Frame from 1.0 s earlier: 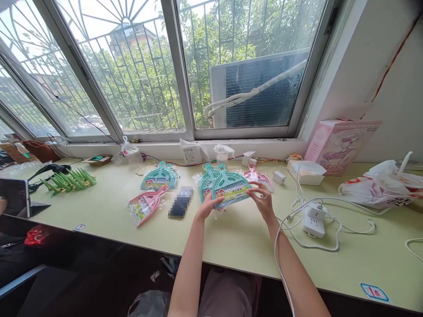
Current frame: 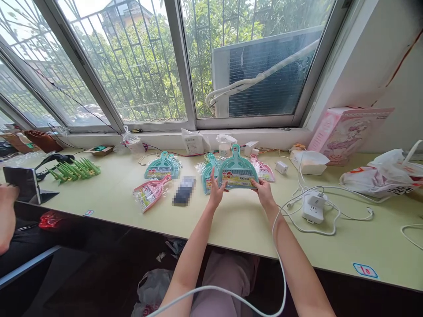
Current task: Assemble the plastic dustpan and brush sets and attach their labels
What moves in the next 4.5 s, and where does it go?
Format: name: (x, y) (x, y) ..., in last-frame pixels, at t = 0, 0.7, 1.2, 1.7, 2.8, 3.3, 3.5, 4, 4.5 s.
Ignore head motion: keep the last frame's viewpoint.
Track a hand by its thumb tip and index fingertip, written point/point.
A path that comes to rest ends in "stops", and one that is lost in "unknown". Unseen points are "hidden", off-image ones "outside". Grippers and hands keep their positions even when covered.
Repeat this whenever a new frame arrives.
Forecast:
teal dustpan and brush set: (237, 171) (225, 186) (220, 183) (219, 183) (211, 180) (220, 196) stops
pink dustpan: (262, 170) (262, 170) (262, 170) (262, 170) (258, 168) (233, 173) stops
pink brush with white bristles: (262, 168) (262, 168) (262, 168) (262, 168) (257, 165) (233, 169) (229, 173) stops
colorful paper label: (265, 174) (265, 174) (265, 174) (265, 174) (258, 174) (232, 181) (232, 186) (232, 182) (234, 182)
clear plastic bag: (263, 171) (263, 171) (263, 171) (263, 171) (258, 170) (234, 174) (231, 178) (230, 175) (227, 174)
left hand: (229, 181)/(220, 169) (219, 198)/(217, 197) (212, 187)/(205, 185) (229, 187)/(236, 181) (225, 181)/(229, 175) (212, 171)/(227, 174) (223, 176)/(225, 170) (217, 175)/(215, 169) unknown
right hand: (250, 179)/(249, 179) (239, 188)/(239, 187) (234, 191)/(234, 182) (238, 188)/(235, 181) (270, 167)/(275, 169) (251, 176)/(254, 176) (249, 178)/(251, 175) (244, 182)/(248, 172) (245, 178)/(246, 182)

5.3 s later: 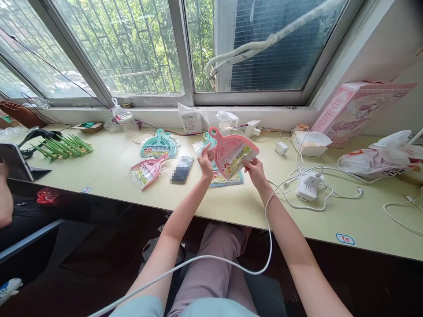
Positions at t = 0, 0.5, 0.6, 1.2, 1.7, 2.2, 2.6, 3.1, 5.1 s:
pink dustpan: (233, 152) (253, 148) (253, 148) (240, 146) (230, 146) (253, 152) (252, 156) (253, 156) (177, 168)
pink brush with white bristles: (231, 150) (252, 145) (251, 145) (239, 143) (229, 144) (257, 149) (259, 154) (262, 155) (252, 166)
colorful paper label: (237, 161) (256, 157) (256, 157) (247, 158) (259, 165) (268, 160) stops
clear plastic bag: (228, 151) (154, 162) (157, 156) (157, 161) stops
left hand: (202, 145)/(208, 142) (139, 149)/(141, 149) (141, 152)/(135, 150) (226, 149)/(226, 141) (217, 153)/(214, 143) (241, 170)/(243, 156) (244, 173)/(249, 161) (241, 172)/(245, 157) (164, 161)/(163, 160)
right hand: (244, 162)/(245, 158) (257, 157)/(260, 156) (258, 158)/(261, 156) (251, 159)/(250, 157) (270, 157)/(280, 151) (243, 162)/(252, 150) (250, 158)/(250, 152) (253, 158)/(255, 157) (254, 158)/(258, 157)

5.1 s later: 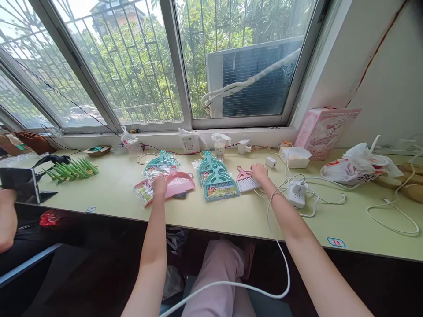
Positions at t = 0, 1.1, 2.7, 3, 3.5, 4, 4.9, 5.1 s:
pink dustpan: (178, 184) (192, 161) (233, 177) (234, 176) (236, 180) (236, 179) (220, 167) (220, 167)
pink brush with white bristles: (247, 180) (247, 165) (234, 174) (234, 173) (239, 176) (238, 176) (219, 166) (219, 166)
colorful paper label: (255, 170) (255, 170) (255, 170) (255, 170) (255, 170) (255, 170) (250, 175) (247, 175)
left hand: (167, 178)/(166, 178) (179, 159)/(182, 155) (227, 171)/(229, 168) (227, 170)/(230, 168) (233, 175)/(234, 171) (233, 175)/(235, 172) (212, 166)/(211, 165) (212, 166)/(211, 166)
right hand: (248, 172)/(251, 171) (254, 158)/(254, 156) (239, 169)/(239, 170) (240, 168)/(239, 169) (241, 168)/(240, 170) (241, 168)/(240, 170) (254, 174)/(263, 172) (250, 178)/(253, 175)

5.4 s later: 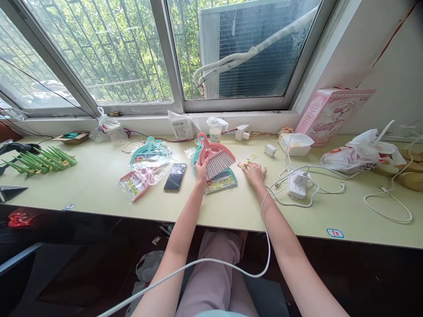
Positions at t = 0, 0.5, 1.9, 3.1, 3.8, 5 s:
pink dustpan: (215, 158) (217, 154) (221, 152) (235, 154) (231, 157) (223, 165)
pink brush with white bristles: (215, 157) (215, 153) (219, 150) (233, 151) (229, 154) (221, 162)
colorful paper label: (247, 162) (252, 153) (226, 159) (240, 163) (236, 165) (229, 171)
clear plastic bag: (152, 172) (152, 172) (152, 172) (149, 170) (163, 145) (196, 132)
left hand: (208, 157)/(207, 156) (208, 156)/(207, 154) (221, 161)/(214, 153) (162, 164)/(163, 156) (159, 156)/(159, 155) (205, 153)/(209, 150)
right hand: (245, 168)/(244, 166) (265, 159)/(261, 155) (227, 168)/(222, 170) (238, 162)/(241, 158) (236, 165)/(237, 160) (229, 167)/(231, 164)

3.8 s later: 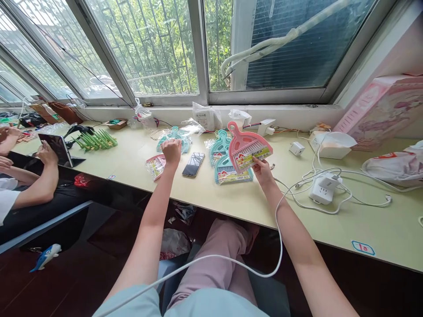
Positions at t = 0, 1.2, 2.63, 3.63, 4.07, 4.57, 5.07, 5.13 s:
pink dustpan: (249, 150) (240, 156) (263, 140) (263, 144) (260, 143) (260, 144) (244, 138) (244, 139)
pink brush with white bristles: (247, 146) (238, 153) (263, 137) (262, 141) (259, 139) (259, 140) (242, 135) (242, 136)
colorful paper label: (253, 158) (244, 163) (266, 152) (265, 153) (261, 152) (259, 152) (243, 145) (244, 144)
clear plastic bag: (185, 132) (216, 120) (263, 132) (263, 142) (260, 142) (259, 144) (246, 138) (246, 138)
left hand: (180, 142)/(181, 142) (223, 143)/(227, 140) (254, 147)/(250, 135) unknown
right hand: (253, 158)/(255, 153) (246, 159)/(247, 157) (265, 152)/(268, 149) (269, 152)/(269, 150) (267, 152)/(267, 150) (266, 152)/(267, 150) (263, 152)/(264, 146) (262, 152)/(263, 146)

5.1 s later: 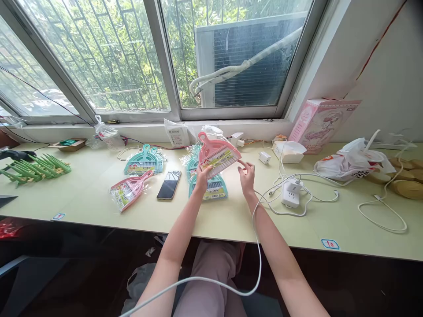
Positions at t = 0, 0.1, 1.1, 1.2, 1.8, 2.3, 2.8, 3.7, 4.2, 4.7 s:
pink dustpan: (218, 155) (218, 155) (222, 163) (222, 163) (227, 166) (230, 170) (236, 167) (242, 158) (227, 158) (227, 162)
pink brush with white bristles: (216, 152) (216, 153) (221, 160) (221, 160) (227, 165) (231, 169) (237, 166) (242, 156) (227, 155) (227, 159)
colorful paper label: (218, 161) (219, 161) (222, 166) (223, 167) (223, 167) (225, 170) (232, 170) (239, 162) (227, 164) (226, 167)
clear plastic bag: (219, 157) (219, 157) (222, 165) (222, 165) (225, 167) (228, 170) (234, 168) (241, 160) (227, 160) (227, 164)
left hand: (213, 165)/(208, 160) (212, 165)/(208, 161) (216, 172)/(215, 167) unknown
right hand: (237, 167)/(237, 160) (237, 167)/(236, 161) (235, 169)/(234, 169) (235, 169)/(235, 170) (232, 172)/(229, 174) (224, 177)/(224, 178) (238, 171)/(239, 172) (252, 166)/(259, 161) (239, 167)/(249, 156) (238, 168)/(237, 167)

